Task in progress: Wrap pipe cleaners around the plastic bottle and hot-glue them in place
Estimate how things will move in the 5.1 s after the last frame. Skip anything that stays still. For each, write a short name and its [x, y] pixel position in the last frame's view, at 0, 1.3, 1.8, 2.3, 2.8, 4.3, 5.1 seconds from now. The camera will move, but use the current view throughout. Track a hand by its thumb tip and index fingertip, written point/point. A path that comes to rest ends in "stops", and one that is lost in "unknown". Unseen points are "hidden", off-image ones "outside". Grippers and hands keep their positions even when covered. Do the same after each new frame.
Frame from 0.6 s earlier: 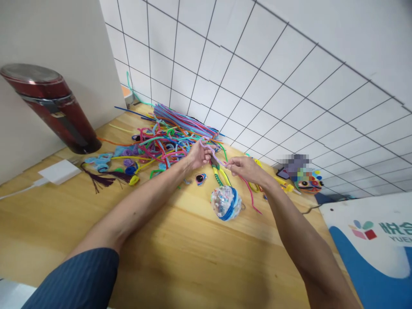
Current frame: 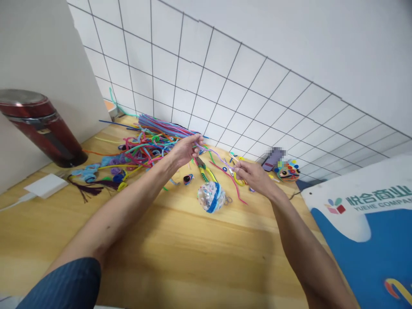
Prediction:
light purple pipe cleaner: [218, 155] [220, 176] [284, 184] [276, 191] [267, 214] [282, 213] [260, 211]
left hand: [202, 134]/[202, 139] [202, 117]/[198, 131] [250, 186]/[239, 187] [254, 230]/[243, 236] [252, 253]/[235, 252] [253, 247]/[234, 251] [240, 234]/[226, 239]
right hand: [236, 168]/[236, 175] [239, 220]/[229, 218] [269, 208]/[262, 207] [264, 214]/[253, 212] [281, 182]/[275, 186] [252, 232]/[245, 233] [239, 230]/[237, 228]

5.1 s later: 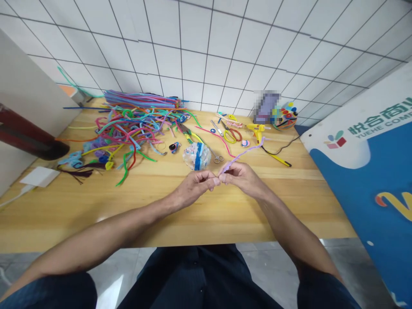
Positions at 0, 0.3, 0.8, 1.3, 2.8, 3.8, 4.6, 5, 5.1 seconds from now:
light purple pipe cleaner: [239, 156] [238, 129] [222, 122] [220, 125] [218, 127] [219, 130] [219, 132] stops
left hand: [220, 180]/[211, 188] [204, 169]/[201, 146] [203, 159]/[203, 138] [204, 160]/[204, 139] [200, 155]/[201, 144] [199, 157]/[202, 144] [198, 158]/[204, 151] stops
right hand: [218, 176]/[219, 176] [210, 150]/[213, 152] [202, 144]/[206, 147] stops

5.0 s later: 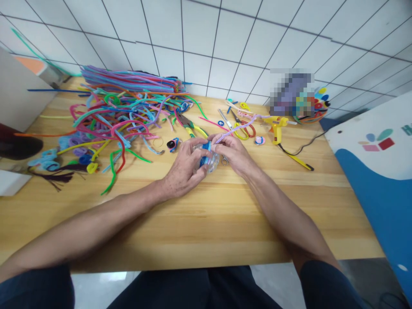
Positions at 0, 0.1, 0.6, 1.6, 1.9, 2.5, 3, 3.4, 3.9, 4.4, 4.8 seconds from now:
light purple pipe cleaner: [235, 130] [236, 131] [236, 129] [230, 128] [230, 129] [227, 130] [227, 128] [230, 130] [231, 129] [236, 125] [225, 127]
left hand: [205, 165]/[212, 157] [205, 166]/[212, 158] [204, 166]/[211, 158] [207, 163]/[210, 144] [208, 161]/[210, 146] [207, 160]/[206, 143] stops

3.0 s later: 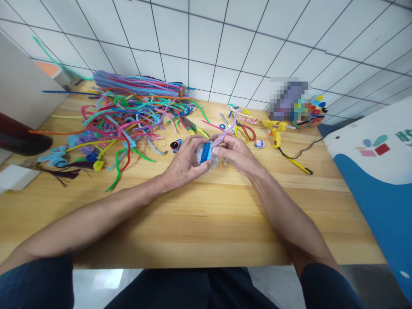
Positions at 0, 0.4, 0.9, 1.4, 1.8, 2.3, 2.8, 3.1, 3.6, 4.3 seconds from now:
light purple pipe cleaner: [229, 130] [231, 132] [232, 131] [237, 127] [227, 129] [234, 123] [231, 124] [229, 128] [223, 131] [219, 131]

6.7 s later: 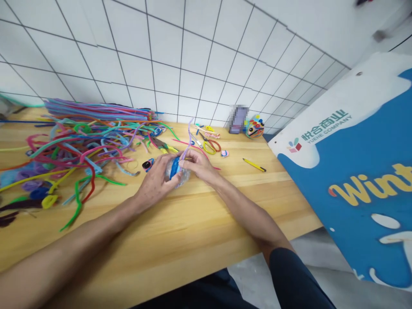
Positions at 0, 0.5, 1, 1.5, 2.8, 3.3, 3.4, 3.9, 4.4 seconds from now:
light purple pipe cleaner: [189, 144] [189, 143] [188, 143] [190, 143] [181, 147] [186, 144] [185, 144] [184, 144] [187, 141]
left hand: [179, 172]/[180, 156] [179, 174]/[179, 158] [178, 173]/[179, 157] [179, 175]/[179, 158] [177, 170]/[173, 159] stops
right hand: [177, 165]/[180, 160] [175, 165]/[180, 161] [175, 165]/[180, 161] [178, 165]/[180, 161] [211, 129]/[208, 142] unknown

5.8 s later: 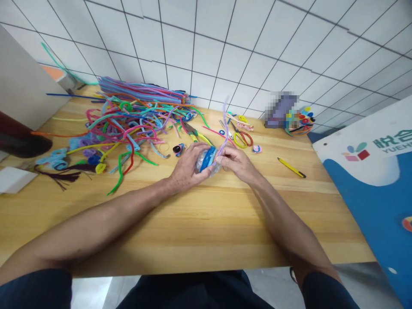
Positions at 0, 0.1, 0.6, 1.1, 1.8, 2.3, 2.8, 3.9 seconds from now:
light purple pipe cleaner: [226, 136] [227, 136] [231, 135] stops
right hand: [214, 157]/[218, 163] [213, 158]/[219, 163] [213, 158]/[215, 157] [212, 156]/[215, 156] [215, 154]/[218, 154] stops

